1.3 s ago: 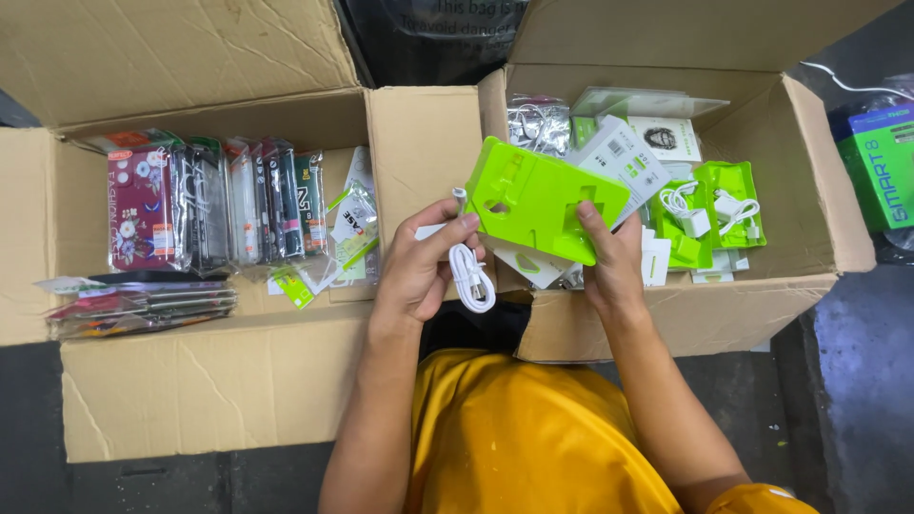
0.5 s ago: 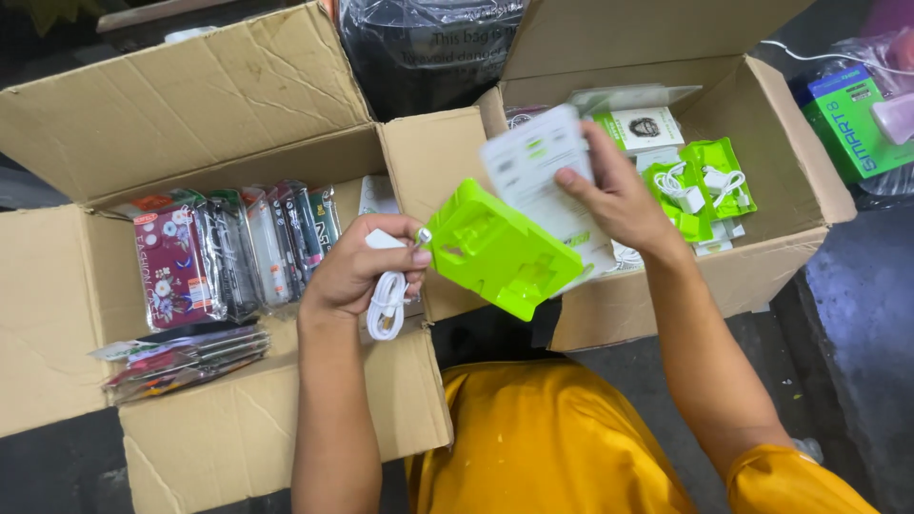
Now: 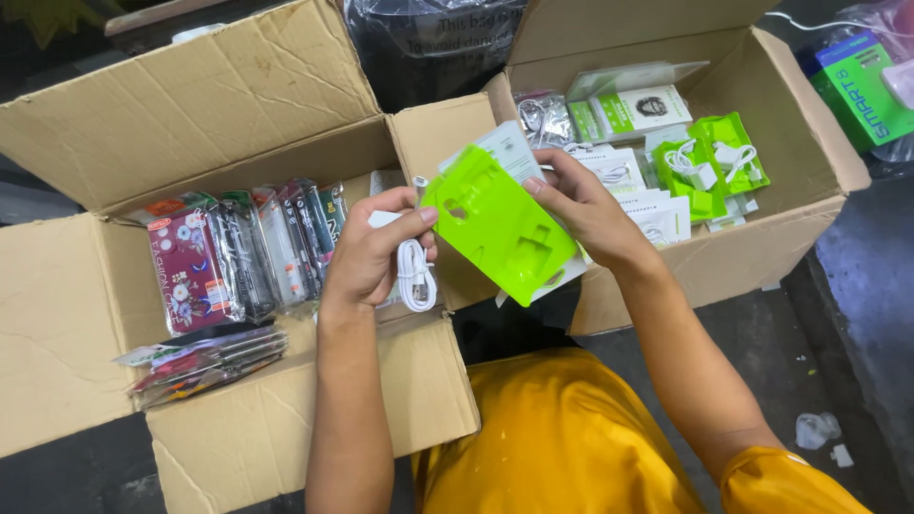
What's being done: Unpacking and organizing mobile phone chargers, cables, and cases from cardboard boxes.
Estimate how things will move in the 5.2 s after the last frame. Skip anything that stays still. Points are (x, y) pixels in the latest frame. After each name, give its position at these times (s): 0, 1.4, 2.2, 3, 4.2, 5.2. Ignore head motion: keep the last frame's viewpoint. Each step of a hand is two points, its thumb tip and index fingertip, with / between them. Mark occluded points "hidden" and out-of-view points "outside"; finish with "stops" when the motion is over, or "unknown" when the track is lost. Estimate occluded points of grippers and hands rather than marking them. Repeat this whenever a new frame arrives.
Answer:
white charger with coiled cable: (407, 260) (454, 242) hidden (695, 147) (707, 161) (737, 192)
green plastic charger tray: (500, 226) (488, 209) (594, 138) (693, 119) (709, 138) (736, 169)
white printed charger packaging: (511, 160) (509, 288) (616, 248) (713, 178) (703, 197) (711, 125)
left hand: (429, 213)/(430, 212) (478, 216)/(463, 195) (615, 190)/(604, 148) (675, 153)/(636, 131) (639, 197)/(626, 179) (647, 182)/(631, 170)
right hand: (531, 183)/(515, 165) (505, 223)/(512, 188) (588, 189)/(572, 164) (685, 138)/(670, 102) (722, 154)/(729, 138) (736, 155)/(729, 132)

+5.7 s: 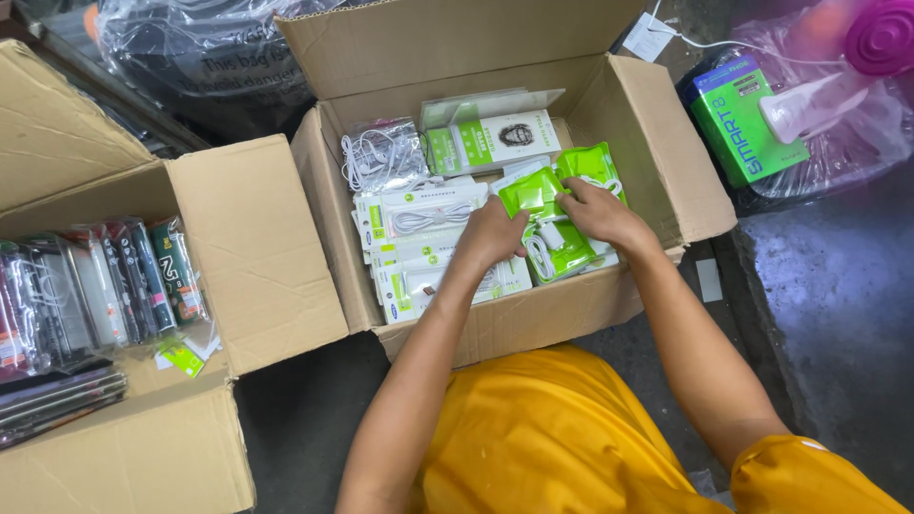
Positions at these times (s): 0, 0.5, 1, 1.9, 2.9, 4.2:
white charger with coiled cable: (544, 244) (579, 218) hidden hidden (620, 217) (620, 217)
green plastic charger tray: (546, 221) (583, 193) (599, 192) (626, 188) (618, 200) (618, 200)
white printed charger packaging: (517, 178) (558, 148) (578, 145) (595, 137) (594, 157) (594, 157)
clear green-edged CASE bag: (191, 346) (191, 346) (191, 346) (191, 346) (191, 346) (244, 293)
left hand: (527, 212)/(506, 214) (563, 190)/(552, 184) (557, 209)/(544, 181) (509, 243)/(508, 226) (279, 277)/(282, 267) (227, 301)/(233, 297)
right hand: (561, 196)/(565, 187) (595, 157)/(595, 165) (553, 200)/(589, 143) (602, 212)/(574, 165) (352, 282)/(342, 265) (191, 323)/(184, 315)

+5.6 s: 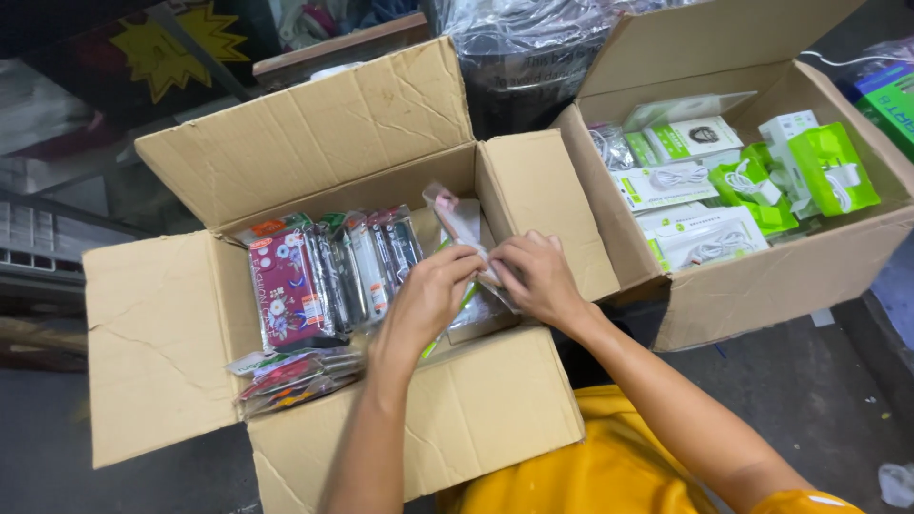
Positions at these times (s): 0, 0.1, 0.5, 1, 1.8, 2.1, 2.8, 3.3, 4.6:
brown phone case: (460, 236) (463, 234) (480, 228) (532, 220) (531, 237) (533, 238) (501, 233) (497, 236) (516, 227)
clear plastic sleeve with orange tab: (456, 228) (459, 227) (477, 222) (537, 214) (539, 233) (541, 234) (508, 229) (503, 232) (522, 223)
white foam insert: hidden (463, 234) (480, 228) (532, 220) (531, 237) (533, 238) (501, 233) (497, 236) (516, 227)
left hand: (472, 274)/(482, 262) (468, 277)/(477, 265) (448, 296)/(457, 285) (463, 288)/(440, 278) (466, 278)/(460, 270) (462, 284)/(462, 282) (452, 278)/(460, 279) (450, 286)/(458, 287) (466, 306)/(465, 299)
right hand: (495, 265)/(495, 262) (499, 261)/(495, 257) (516, 241)/(502, 226) (528, 250)/(530, 216) (525, 265)/(520, 264) (531, 263)/(532, 270) (509, 247)/(488, 246) (502, 251)/(486, 257) (530, 237)/(507, 231)

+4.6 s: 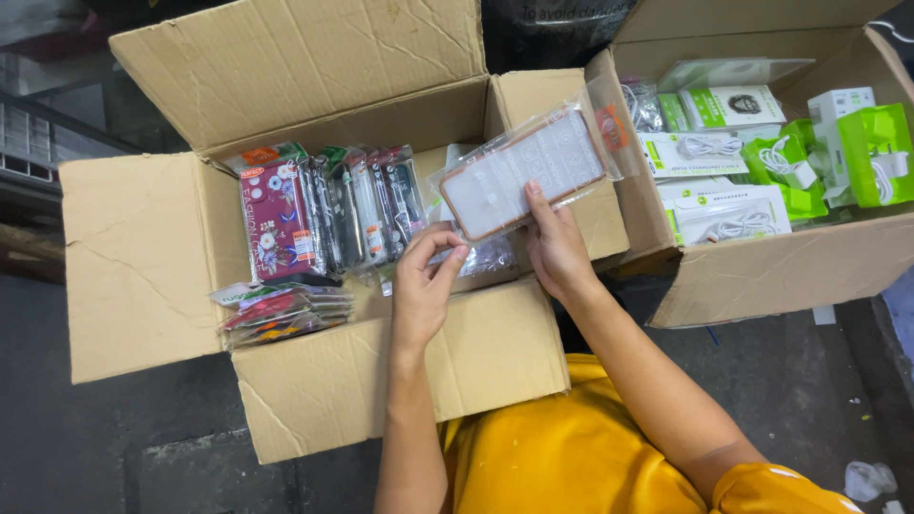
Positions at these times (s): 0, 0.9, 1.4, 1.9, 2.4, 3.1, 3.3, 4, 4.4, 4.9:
brown phone case: (523, 174) (517, 192) (521, 188) (538, 183) (505, 189) (479, 189) (467, 196) (445, 197) (387, 182) (454, 198)
clear plastic sleeve with orange tab: (530, 170) (525, 188) (530, 184) (544, 178) (532, 176) (531, 167) (561, 160) (602, 151) (606, 146) (538, 165)
white foam insert: (523, 174) (517, 192) (521, 188) (538, 183) (505, 189) (479, 189) (467, 196) (445, 197) (387, 182) (454, 198)
left hand: (462, 251)/(461, 245) (431, 227)/(432, 216) (444, 232)/(436, 213) (474, 240)/(469, 226) (443, 231)/(440, 227) (442, 224)/(423, 213) (429, 224)/(415, 215) (414, 218)/(386, 198) (359, 155)/(359, 148) (437, 156)/(444, 154)
right hand: (536, 186)/(513, 179) (524, 211)/(503, 214) (535, 204)/(509, 199) (556, 197)/(518, 197) (591, 180)/(546, 166) (575, 181)/(554, 172) (601, 172)/(576, 170) (578, 184)/(576, 168) (606, 175)/(606, 162) (554, 192)/(549, 192)

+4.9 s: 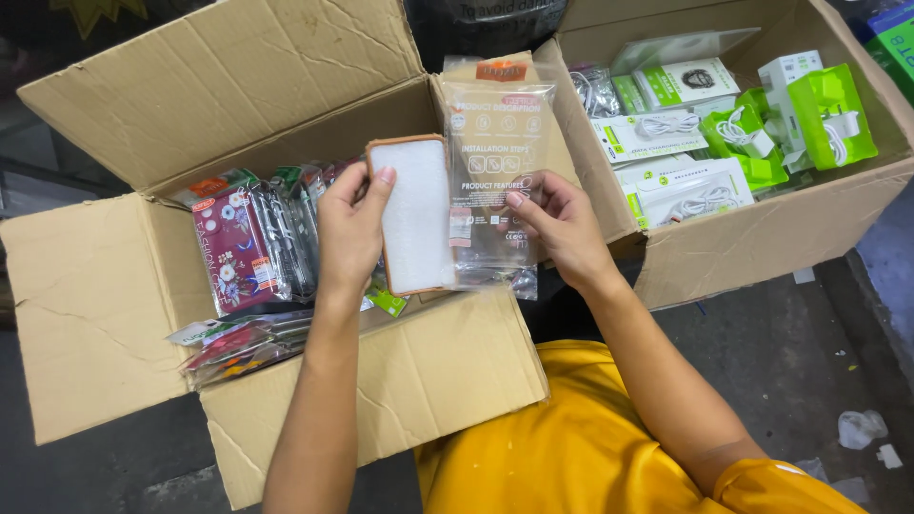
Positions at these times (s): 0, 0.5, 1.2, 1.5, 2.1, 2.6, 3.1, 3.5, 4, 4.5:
brown phone case: (414, 214) (423, 186) (517, 135) (516, 142) (513, 145) (504, 166) (497, 167) (495, 172) (494, 174) (497, 193)
clear plastic sleeve with orange tab: (496, 171) (482, 186) (481, 185) (474, 182) (469, 177) (464, 183) (451, 188) (450, 184) (449, 189) (426, 194)
white foam insert: (414, 214) (423, 186) (517, 135) (516, 142) (513, 145) (504, 166) (497, 167) (495, 172) (494, 174) (497, 193)
left hand: (390, 174)/(398, 170) (383, 148)/(371, 135) (440, 230)/(445, 198) (473, 266)/(472, 241) (466, 252)/(455, 246) (457, 243)/(425, 213) (467, 240)/(433, 212) (463, 235)/(431, 217) (454, 239)/(425, 213) (400, 233)/(379, 220)
right hand: (514, 197)/(510, 197) (498, 202)/(477, 199) (523, 182)/(516, 166) (522, 188)/(513, 170) (536, 178)/(518, 168) (536, 182)/(509, 180) (533, 187)/(511, 179) (532, 193)/(512, 182) (535, 193)/(518, 179) (541, 200)/(522, 189)

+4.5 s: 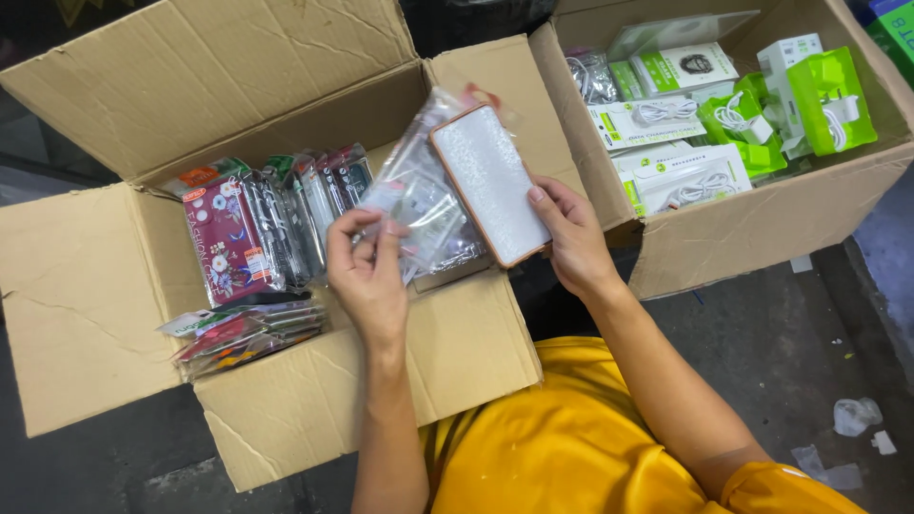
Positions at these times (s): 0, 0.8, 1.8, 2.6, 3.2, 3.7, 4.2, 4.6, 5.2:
brown phone case: (491, 184) (469, 186) (437, 165) (423, 168) (432, 169) (440, 168) (441, 161) (445, 164) (465, 210)
clear plastic sleeve with orange tab: (418, 186) (408, 173) (412, 138) (439, 124) (447, 128) (460, 127) (466, 123) (466, 123) (436, 136)
white foam insert: (491, 184) (469, 186) (437, 165) (420, 164) (428, 165) (437, 162) (438, 157) (436, 156) (420, 193)
left hand: (391, 226)/(370, 213) (438, 246)/(429, 233) (427, 233)/(414, 209) (469, 243)/(456, 215) (461, 238)/(464, 220) (462, 236)/(461, 215) (466, 228)/(462, 215) (458, 217)/(448, 203) (402, 198)/(413, 194)
right hand: (535, 192)/(516, 181) (497, 196)/(484, 183) (486, 230)/(473, 189) (485, 222)/(474, 193) (483, 215)/(476, 196) (487, 216)/(480, 192) (488, 214)/(481, 189) (487, 214)/(482, 190) (495, 197)/(482, 191)

